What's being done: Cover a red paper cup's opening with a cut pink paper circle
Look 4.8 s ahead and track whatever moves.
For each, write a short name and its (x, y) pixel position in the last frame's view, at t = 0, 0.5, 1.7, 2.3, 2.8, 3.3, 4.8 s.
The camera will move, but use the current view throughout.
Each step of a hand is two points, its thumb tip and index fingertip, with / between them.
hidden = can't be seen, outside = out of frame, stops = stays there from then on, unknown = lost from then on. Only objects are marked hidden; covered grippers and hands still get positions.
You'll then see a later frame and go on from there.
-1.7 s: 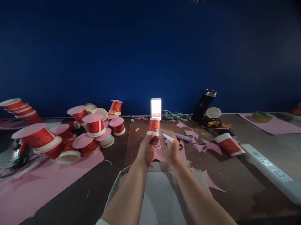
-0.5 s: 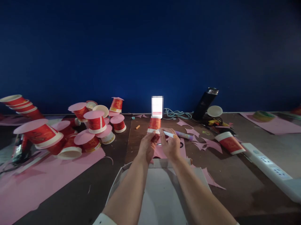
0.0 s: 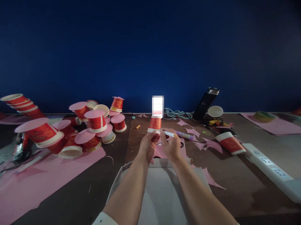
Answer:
red paper cup: (155, 125) (154, 125) (156, 125) (162, 125) (162, 125) (160, 125) (157, 125)
white marker with orange end: (169, 134) (169, 133) (172, 136) (173, 131) hidden hidden (175, 136)
left hand: (155, 131)/(154, 131) (155, 131)/(154, 131) (156, 131)/(156, 130) (163, 134)/(164, 134) (161, 134)/(161, 131) (161, 134)/(159, 131) (159, 134)/(157, 129)
right hand: (163, 131)/(160, 130) (162, 131)/(160, 132) (164, 133)/(161, 128) (170, 126)/(167, 124) (170, 126)/(166, 124) (168, 127)/(164, 126) (167, 132)/(165, 129)

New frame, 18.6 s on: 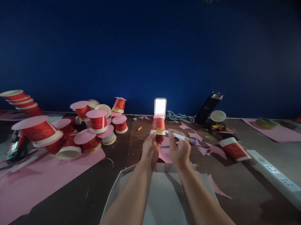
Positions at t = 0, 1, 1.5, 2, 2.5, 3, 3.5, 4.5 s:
white marker with orange end: (179, 136) (180, 137) (165, 151) (168, 137) (176, 134) stops
right hand: (171, 134)/(168, 131) (172, 133)/(169, 132) (162, 154)/(157, 152) (165, 139)/(159, 139) (170, 134)/(167, 132) (170, 134)/(167, 133) stops

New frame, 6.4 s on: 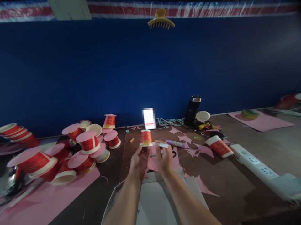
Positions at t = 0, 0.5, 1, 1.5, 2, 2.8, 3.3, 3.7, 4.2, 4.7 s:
right hand: (157, 145)/(155, 142) (156, 145)/(154, 143) (156, 144)/(156, 147) (155, 145)/(154, 148) (154, 145)/(153, 145) (154, 144)/(153, 142) stops

